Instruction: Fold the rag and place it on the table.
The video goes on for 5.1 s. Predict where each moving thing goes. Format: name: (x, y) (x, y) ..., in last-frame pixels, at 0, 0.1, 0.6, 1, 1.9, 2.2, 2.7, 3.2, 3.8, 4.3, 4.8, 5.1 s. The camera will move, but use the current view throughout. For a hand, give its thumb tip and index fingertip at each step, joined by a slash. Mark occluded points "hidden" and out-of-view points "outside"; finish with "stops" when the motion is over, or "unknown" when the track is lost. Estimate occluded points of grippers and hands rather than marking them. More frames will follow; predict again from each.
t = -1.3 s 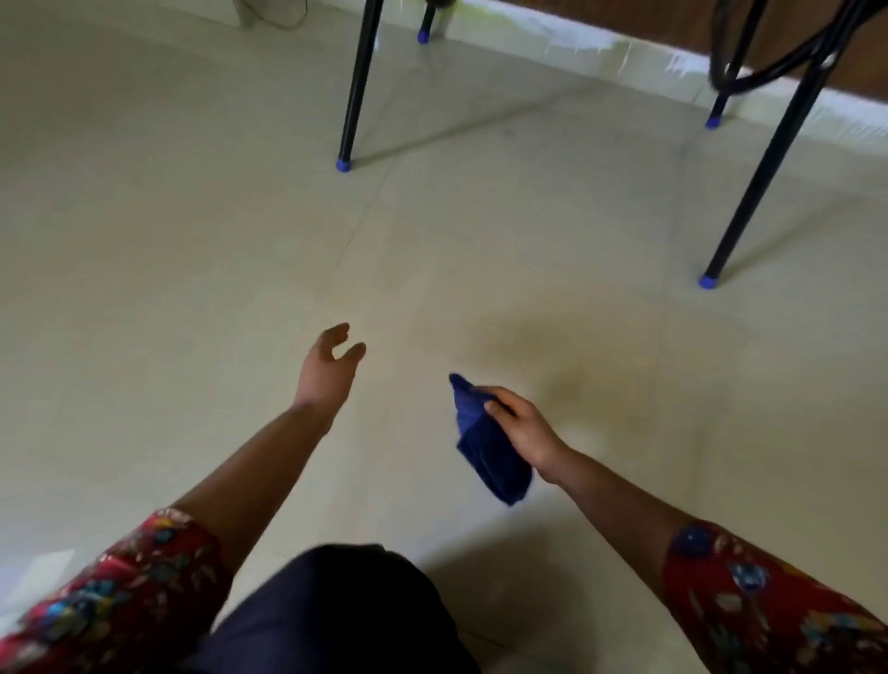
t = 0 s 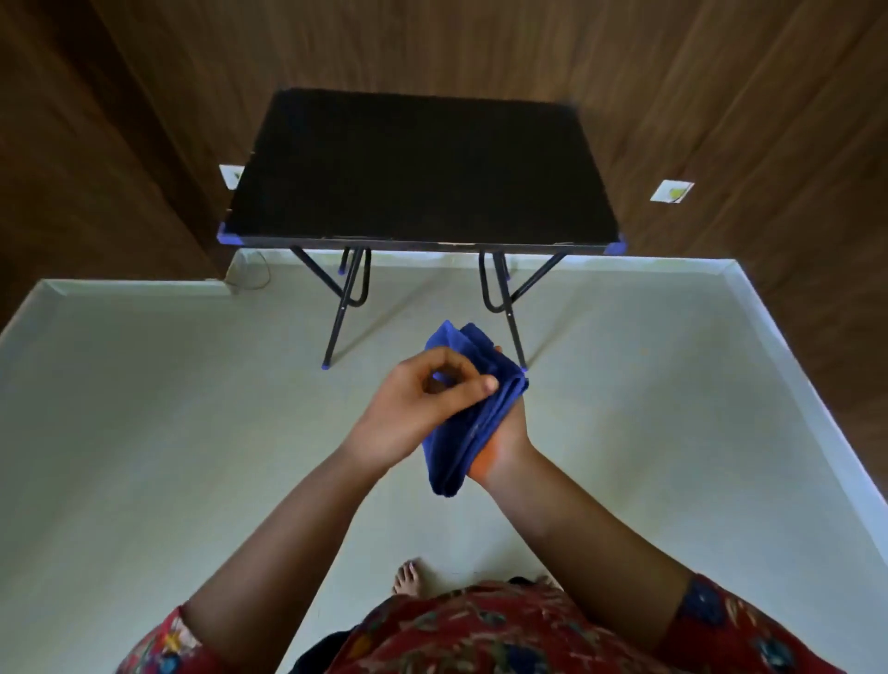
blue rag: (469, 413) (475, 404) (501, 358) (454, 426) (457, 429) (437, 456) (456, 368) (442, 326) (436, 405) (422, 378) (457, 379) (479, 359)
left hand: (490, 380)/(480, 385) (499, 384)/(495, 382) (460, 276)/(466, 286) (472, 279)/(477, 284) (362, 401)/(361, 409) (365, 412)/(366, 390) (353, 342)/(354, 311) (303, 246)/(317, 242) (355, 349)/(353, 324) (336, 354)/(330, 343) (349, 330)/(378, 344) (345, 333)/(378, 307)
right hand: (478, 350)/(464, 374) (491, 353)/(472, 367) (525, 331)/(539, 320) (493, 399)/(501, 398) (570, 405)/(536, 428) (577, 390)/(559, 383) (569, 361)/(572, 326) (607, 283)/(596, 270) (539, 359)/(545, 354) (548, 371)/(545, 358) (560, 336)/(549, 324) (580, 298)/(558, 290)

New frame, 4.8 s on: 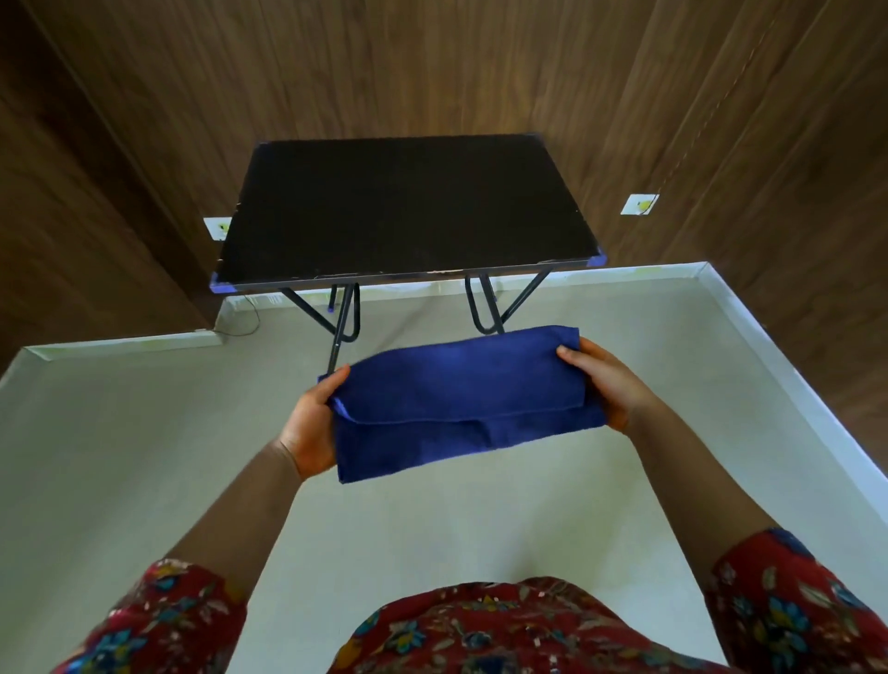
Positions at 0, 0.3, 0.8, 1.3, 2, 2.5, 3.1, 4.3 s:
blue rag: (465, 400) (485, 378) (490, 354) (470, 294) (490, 327) (486, 425) (433, 403) (416, 237)
left hand: (356, 363)/(384, 374) (355, 366)/(381, 338) (389, 375)/(392, 365) (311, 262)/(342, 248) (327, 288)/(364, 287) (436, 436)/(436, 428) (427, 355)/(436, 355) (378, 225)/(374, 218)
right hand: (558, 348)/(546, 338) (573, 310)/(551, 304) (557, 287)/(545, 283) (621, 277)/(611, 270) (632, 280)/(608, 277) (522, 356)/(511, 353) (458, 361)/(433, 359) (443, 219)/(442, 207)

